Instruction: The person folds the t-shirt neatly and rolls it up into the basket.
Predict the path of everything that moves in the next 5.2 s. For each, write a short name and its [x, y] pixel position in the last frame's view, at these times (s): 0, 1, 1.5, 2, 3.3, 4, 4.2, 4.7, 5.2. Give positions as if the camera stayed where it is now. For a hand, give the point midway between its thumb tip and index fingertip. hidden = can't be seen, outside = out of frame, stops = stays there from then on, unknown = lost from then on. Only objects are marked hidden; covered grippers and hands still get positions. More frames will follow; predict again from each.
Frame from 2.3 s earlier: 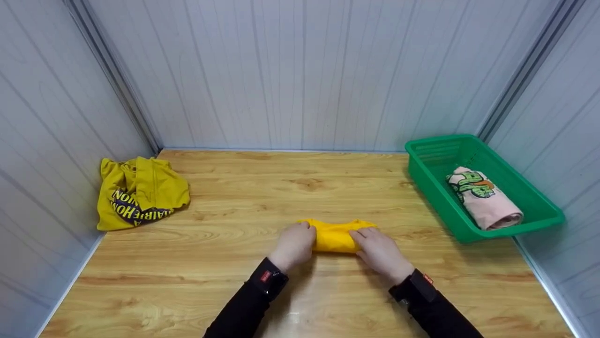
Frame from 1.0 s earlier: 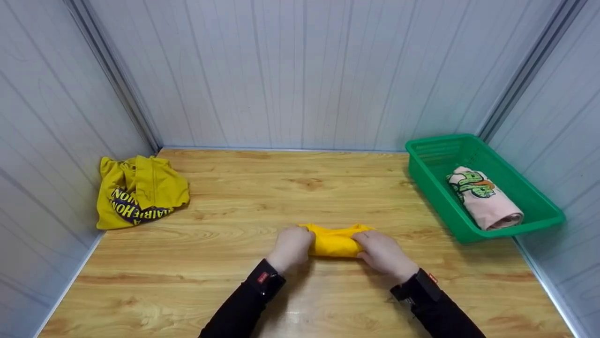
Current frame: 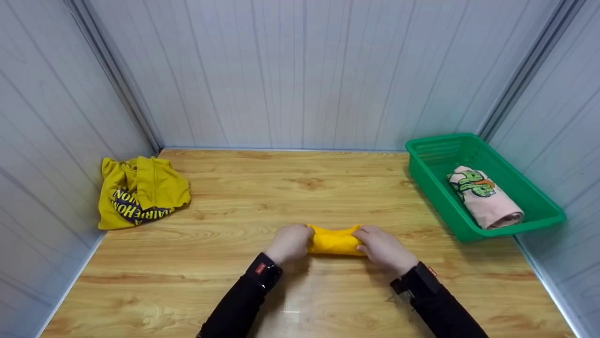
right hand: [352, 240] [350, 231] [351, 231] [349, 230] [335, 239] stops

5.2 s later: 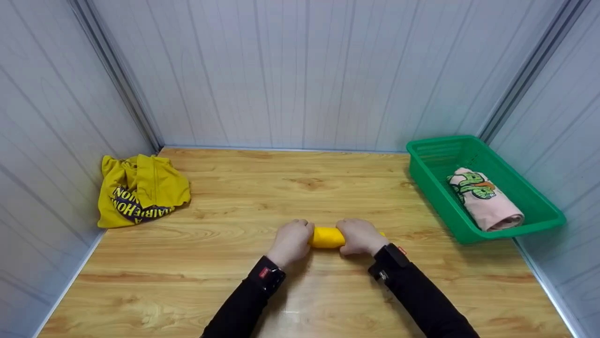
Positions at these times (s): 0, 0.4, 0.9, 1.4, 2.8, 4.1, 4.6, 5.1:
bright yellow t-shirt: [333, 238] [334, 238] [335, 238] [341, 239] [393, 207] [458, 171] [465, 177] hidden
left hand: [305, 235] [305, 236] [305, 238] [299, 232] [286, 242] stops
right hand: [338, 240] [338, 241] [338, 242] [348, 243] [396, 212] [455, 178] [463, 187] unknown

